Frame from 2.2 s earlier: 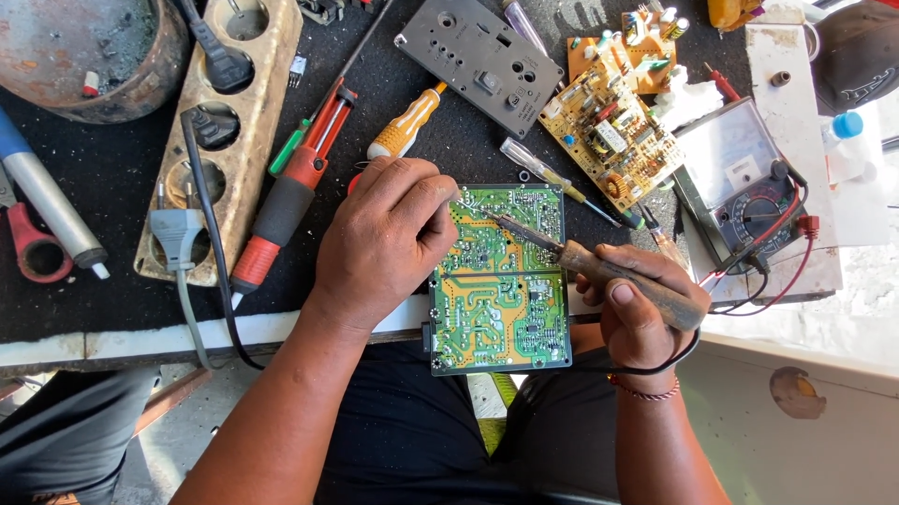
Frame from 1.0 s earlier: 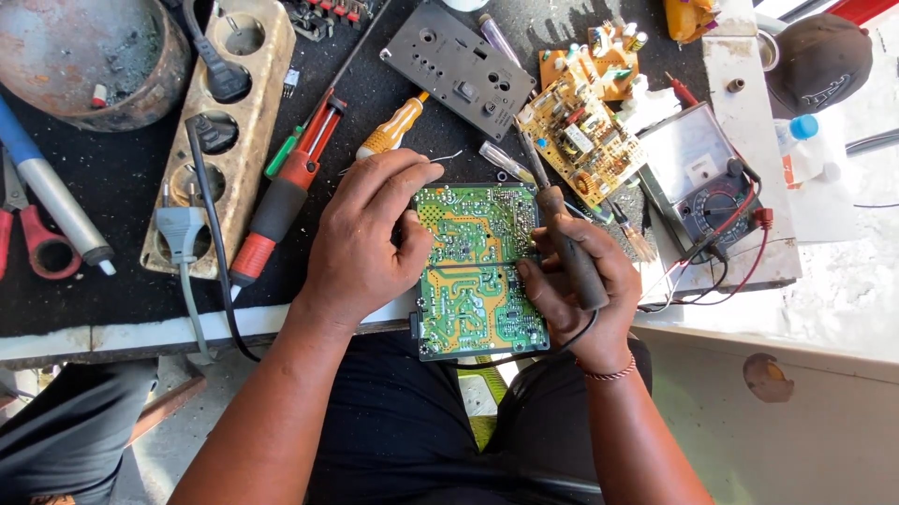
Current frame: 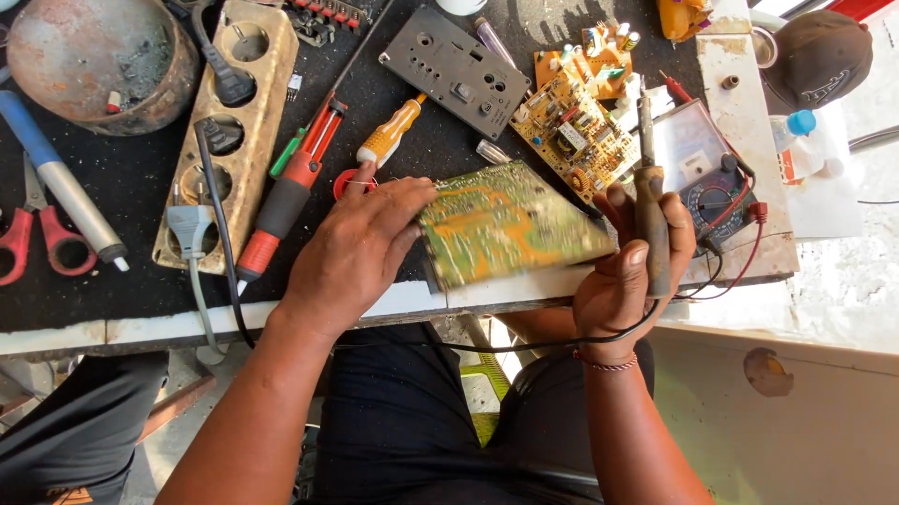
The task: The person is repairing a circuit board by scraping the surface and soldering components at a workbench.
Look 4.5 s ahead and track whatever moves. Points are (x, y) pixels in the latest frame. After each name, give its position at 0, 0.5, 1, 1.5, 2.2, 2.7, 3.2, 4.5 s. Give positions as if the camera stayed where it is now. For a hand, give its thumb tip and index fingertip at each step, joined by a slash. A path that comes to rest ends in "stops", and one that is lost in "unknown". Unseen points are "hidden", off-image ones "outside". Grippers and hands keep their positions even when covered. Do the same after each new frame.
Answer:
green circuit board: (508, 224) (470, 127) (511, 243) (496, 258) stops
wooden-handled soldering iron: (650, 199) (643, 204) (641, 202) (608, 211) (585, 243) (580, 256) (572, 254) (567, 258)
left hand: (419, 226)/(435, 189) (411, 190)/(406, 178) (427, 233)/(441, 200) (404, 237)/(436, 203) (427, 196)/(441, 182) (428, 198)/(438, 191) (428, 200)/(442, 192) (430, 202)/(446, 193)
right hand: (641, 252)/(670, 202) (631, 243)/(660, 200) (640, 245)/(663, 196) (613, 245)/(623, 199) (606, 269)/(589, 226) (609, 279)/(588, 243) (595, 275)/(579, 241) (586, 283)/(567, 242)

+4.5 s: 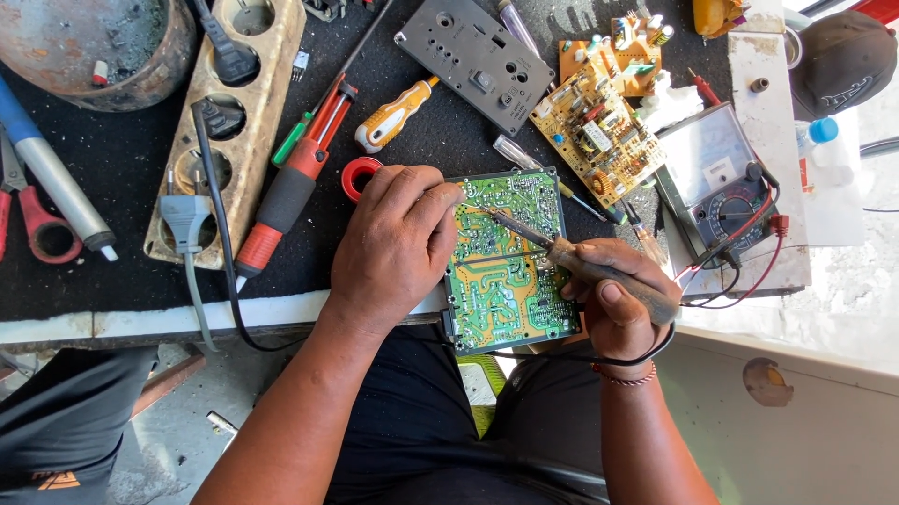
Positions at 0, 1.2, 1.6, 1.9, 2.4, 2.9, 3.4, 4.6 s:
left hand: (447, 204)/(464, 195) (454, 201)/(463, 192) (426, 194)/(450, 178) (427, 230)/(449, 223) (472, 301)/(443, 212) (481, 302)/(435, 208) stops
right hand: (603, 295)/(585, 250) (593, 304)/(578, 260) (593, 307)/(578, 263) (589, 310)/(575, 266) (609, 302)/(610, 256) (597, 296)/(596, 257) stops

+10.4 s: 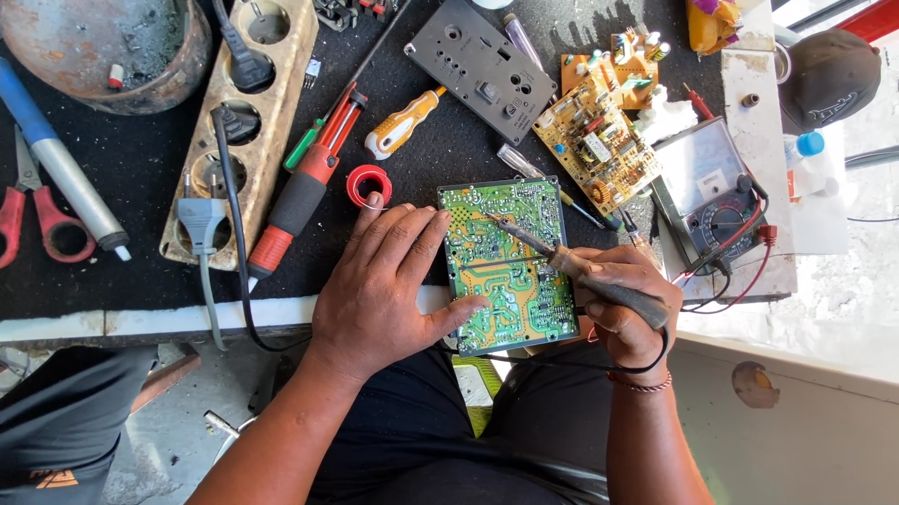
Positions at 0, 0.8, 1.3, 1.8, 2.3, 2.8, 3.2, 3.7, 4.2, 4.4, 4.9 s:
green circuit board: (507, 265) (507, 265) (507, 264) (507, 264) (508, 264) (506, 274) stops
wooden-handled soldering iron: (579, 269) (579, 269) (581, 268) (581, 267) (583, 265) (615, 263) (555, 320) (420, 303) outside (20, 73) (51, 79)
left hand: (485, 300)/(444, 215) (487, 303)/(444, 215) (486, 303)/(444, 215) (485, 303)/(444, 215) (486, 303)/(445, 216) (480, 295)/(442, 222) (431, 272)/(429, 250) (455, 460)/(442, 353) outside (20, 129)/(14, 133) (298, 259)/(285, 213)
right hand: (598, 311)/(591, 275) (599, 311)/(592, 273) (602, 314)/(597, 271) (601, 312)/(595, 270) (600, 306)/(598, 267) (602, 297)/(626, 262) (536, 359)/(562, 328) (422, 389)/(421, 322) (385, 424)/(374, 349) (391, 433)/(375, 364) (563, 319)/(572, 276)

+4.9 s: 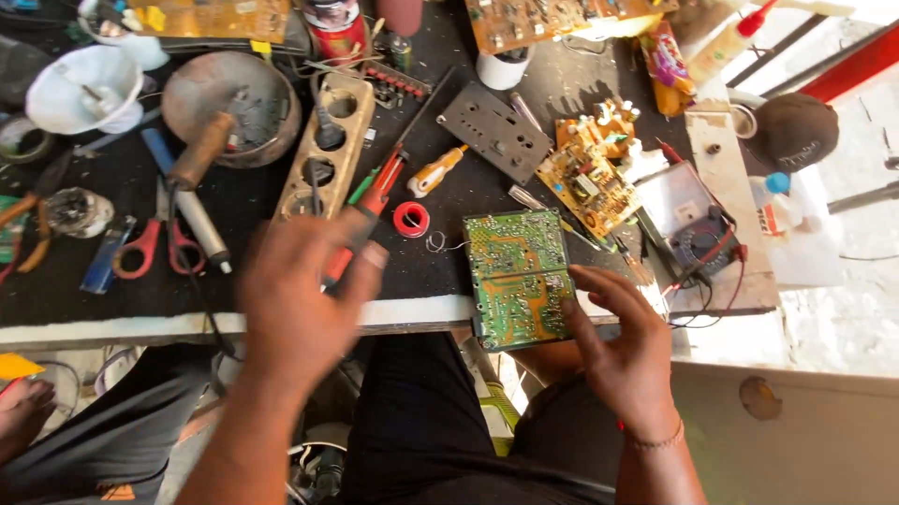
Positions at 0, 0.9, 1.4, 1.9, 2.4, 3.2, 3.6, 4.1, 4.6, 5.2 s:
clear yellowish tester screwdriver: (553, 217) (553, 217) (561, 226) (675, 254) (627, 256) (546, 280) (541, 279) (540, 277) (542, 275) (563, 266)
left hand: (372, 250)/(366, 218) (489, 279)/(458, 242) (478, 279)/(458, 250) (483, 268)/(461, 220) (492, 262)/(459, 203) (489, 260)/(471, 213) stops
right hand: (565, 303)/(570, 271) (576, 250)/(575, 233) (581, 254)/(584, 250) (642, 282)/(630, 279) (560, 238)/(572, 228) (514, 256)/(508, 246) (512, 255)/(504, 245) (511, 252)/(502, 243) (511, 251)/(503, 241) (527, 246)/(521, 232)

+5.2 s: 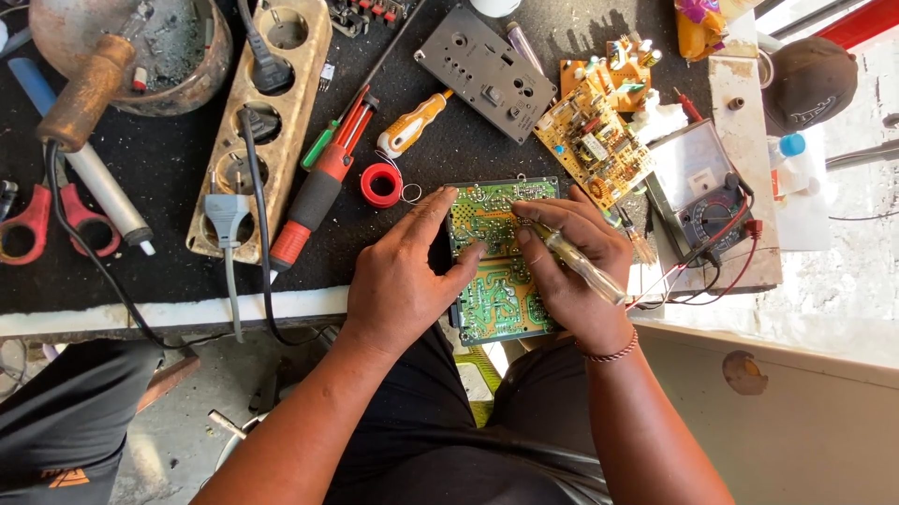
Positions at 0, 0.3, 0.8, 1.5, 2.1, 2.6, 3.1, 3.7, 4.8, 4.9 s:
clear yellowish tester screwdriver: (565, 251) (552, 260) (551, 259) (555, 260) (554, 257) (555, 257) (557, 255) (556, 253) (594, 261) (598, 260)
right hand: (523, 228)/(517, 211) (511, 238)/(508, 226) (511, 241)/(509, 228) (513, 241)/(513, 228) (512, 237)/(513, 225) (511, 237)/(510, 227) (513, 235)/(511, 224) (510, 234)/(507, 222) (553, 247)/(573, 216) (551, 247)/(576, 216)

